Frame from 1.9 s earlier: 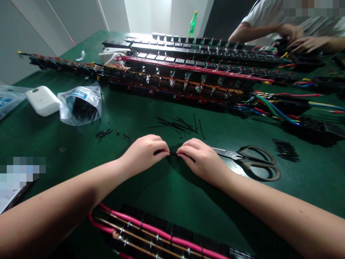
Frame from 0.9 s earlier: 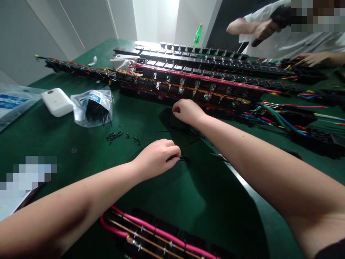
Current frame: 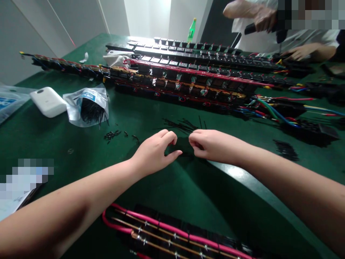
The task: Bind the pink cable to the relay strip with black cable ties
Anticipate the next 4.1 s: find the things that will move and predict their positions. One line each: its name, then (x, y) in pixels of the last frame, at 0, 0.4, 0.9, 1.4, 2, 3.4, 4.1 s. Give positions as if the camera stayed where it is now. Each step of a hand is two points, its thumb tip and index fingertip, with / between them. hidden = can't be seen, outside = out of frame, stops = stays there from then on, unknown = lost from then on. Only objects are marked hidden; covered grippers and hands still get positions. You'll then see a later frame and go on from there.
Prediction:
grey-handled scissors: (251, 158) (251, 158) (251, 158) (251, 158) (241, 153) (215, 130) (222, 132)
left hand: (178, 151)/(174, 146) (178, 155)/(178, 152) (184, 162)/(182, 141) (187, 173)/(178, 141) (179, 155)/(182, 154) (180, 156)/(182, 157) (167, 136)/(174, 119)
right hand: (194, 145)/(196, 148) (194, 153)/(190, 148) (195, 162)/(187, 145) (187, 177)/(183, 147) (239, 156)/(236, 150) (207, 134)/(205, 130) (202, 159)/(194, 137)

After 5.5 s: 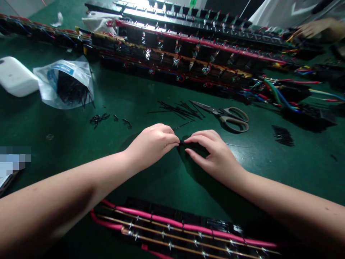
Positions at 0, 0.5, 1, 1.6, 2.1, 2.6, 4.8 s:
small bunch of short black tie offcuts: (182, 143) (180, 141) (220, 148) (185, 146) (181, 147) (201, 147) hidden
right hand: (188, 148)/(185, 143) (184, 144)/(182, 144) (223, 149)/(223, 151) (191, 143)/(190, 145) (186, 149)/(184, 149) (205, 146)/(205, 151) (274, 148)/(288, 127)

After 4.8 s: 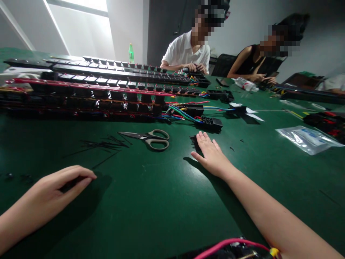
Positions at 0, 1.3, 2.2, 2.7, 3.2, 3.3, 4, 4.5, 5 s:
right hand: (190, 151)/(196, 133) (187, 157)/(188, 140) (180, 148)/(187, 132) (188, 147)/(191, 128) (228, 130)/(205, 120) (227, 128)/(204, 120) (223, 129)/(204, 119) (203, 148)/(202, 134) (159, 144)/(155, 138)

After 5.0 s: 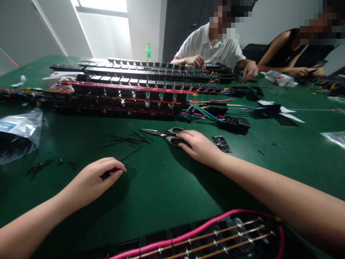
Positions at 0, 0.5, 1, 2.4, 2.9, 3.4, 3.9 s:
grey-handled scissors: (169, 135) (189, 137) (251, 162) (258, 166) (266, 172) (263, 169) (255, 164)
black relay strip with pink cable: (175, 245) (175, 245) (175, 245) (138, 251) (142, 221) (142, 212) (144, 203)
left hand: (122, 171)/(124, 172) (122, 174)/(125, 174) (110, 212)/(122, 189) outside/(131, 228) (124, 241)/(122, 202) (124, 229)/(120, 195) (121, 218)/(116, 187)
right hand: (180, 145)/(176, 138) (193, 143)/(198, 138) (251, 168)/(260, 170) (256, 161)/(254, 171) (266, 170)/(264, 172) (264, 175)/(272, 176) (257, 169)/(265, 169)

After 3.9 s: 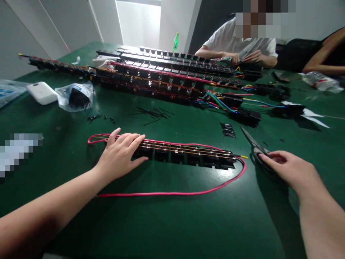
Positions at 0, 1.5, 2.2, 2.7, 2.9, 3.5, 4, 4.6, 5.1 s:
black relay strip with pink cable: (161, 151) (149, 140) (145, 140) (148, 142) (148, 143) (143, 144) (142, 140) (151, 138) (153, 135)
black cable tie: (153, 122) (153, 122) (153, 122) (153, 122) (153, 122) (154, 122) hidden hidden (178, 143)
left hand: (145, 155)/(144, 136) (147, 148)/(150, 134) (159, 143)/(161, 134) (159, 144)/(162, 136) (159, 146)/(161, 136) (145, 123)/(146, 125) (148, 125)/(147, 123) (163, 135)/(163, 137) (171, 136)/(175, 136)
right hand: (259, 155)/(267, 158) (181, 152)/(189, 140) (181, 150)/(185, 134) (185, 153)/(187, 139) (187, 153)/(187, 138) (192, 149)/(187, 137) (180, 140)/(178, 132) (181, 138)/(176, 129) (182, 147)/(179, 145)

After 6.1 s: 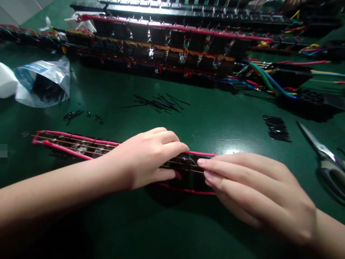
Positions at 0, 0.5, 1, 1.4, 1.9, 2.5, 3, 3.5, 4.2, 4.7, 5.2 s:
black relay strip with pink cable: (148, 164) (153, 166) (162, 168) (164, 169) (161, 170) (156, 169) (154, 163) stops
black cable tie: (193, 160) (180, 171) (185, 169) (183, 166) (184, 161) (185, 156) (189, 154) stops
left hand: (174, 164)/(183, 155) (149, 164)/(166, 155) (160, 166)/(170, 157) (163, 166)/(171, 160) (173, 162)/(187, 147) (180, 151)/(185, 154) (179, 150)/(187, 156) stops
right hand: (217, 184)/(206, 182) (211, 209)/(188, 201) (215, 202)/(186, 190) (208, 197)/(184, 182) (199, 191)/(180, 177) (196, 170)/(188, 163) (194, 160)/(192, 157) (193, 159)/(190, 157) (195, 159)/(190, 158) (196, 159)/(192, 159) (195, 158)/(189, 156)

